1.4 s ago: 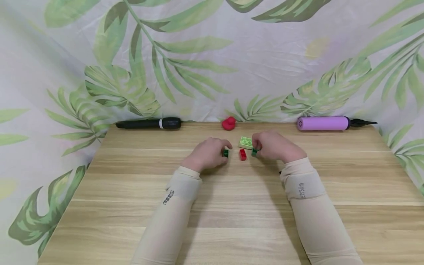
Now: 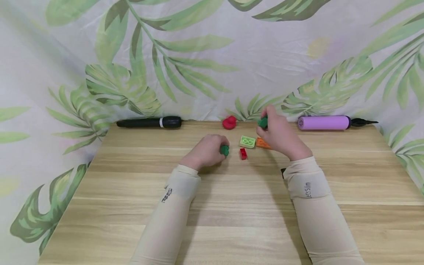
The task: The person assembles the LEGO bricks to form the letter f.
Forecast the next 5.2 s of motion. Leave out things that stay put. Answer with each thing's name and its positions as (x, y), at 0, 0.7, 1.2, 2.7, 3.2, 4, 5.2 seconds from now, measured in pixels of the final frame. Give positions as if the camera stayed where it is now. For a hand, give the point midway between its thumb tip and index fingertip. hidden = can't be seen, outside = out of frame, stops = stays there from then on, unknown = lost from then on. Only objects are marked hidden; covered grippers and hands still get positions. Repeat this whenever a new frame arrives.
small dark green LEGO brick: (263, 123) hidden hidden (244, 134) (235, 139) (230, 150) (228, 152)
right hand: (252, 123) (249, 134) (247, 134) (232, 135) (225, 140) (223, 152) (221, 153)

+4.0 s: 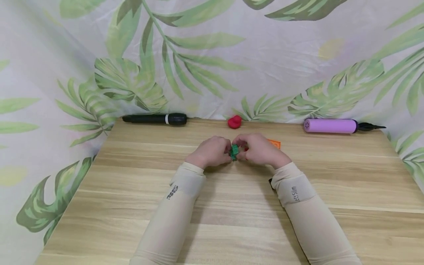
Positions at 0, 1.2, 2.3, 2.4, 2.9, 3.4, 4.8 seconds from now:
long orange LEGO brick: (274, 144) (274, 144) (274, 144) (274, 144) (274, 144) (274, 144) (267, 128)
right hand: (228, 151) (226, 152) (228, 155) (228, 155) (261, 129) (266, 133) (256, 123)

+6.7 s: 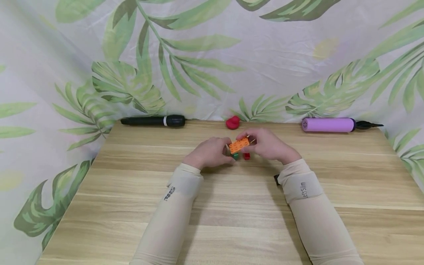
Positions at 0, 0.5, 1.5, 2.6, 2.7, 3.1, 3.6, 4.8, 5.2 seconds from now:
small red LEGO brick: (246, 156) (246, 156) (246, 156) (246, 156) (246, 156) (250, 152) (257, 133) (241, 140) (237, 145)
left hand: (225, 155) (223, 148) (222, 150) (218, 148) (217, 149) (216, 149) (220, 150) stops
right hand: (231, 145) (230, 145) (231, 149) (235, 145) (236, 147) (238, 151) (247, 136) (231, 141) (227, 146)

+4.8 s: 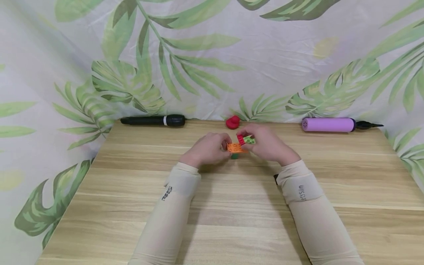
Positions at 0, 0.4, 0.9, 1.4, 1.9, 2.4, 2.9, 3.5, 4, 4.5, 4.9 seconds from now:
small red LEGO brick: (241, 140) (237, 144) stops
right hand: (231, 141) (227, 146) (226, 147) (226, 147) (226, 148) (226, 148) (226, 148) (226, 148) (227, 148) (245, 136) (239, 140)

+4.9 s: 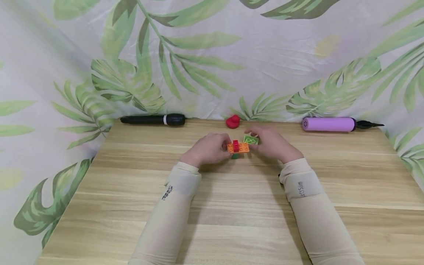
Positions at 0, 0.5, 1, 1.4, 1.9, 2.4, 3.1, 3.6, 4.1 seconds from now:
light green LEGO brick: (251, 140) (260, 119) (264, 114) (260, 123) (256, 121) (257, 122) (249, 131) (242, 138) (241, 141)
right hand: (239, 140) (250, 120) (249, 123) (248, 122) (245, 123) (244, 124) (236, 132) (230, 140) (228, 143)

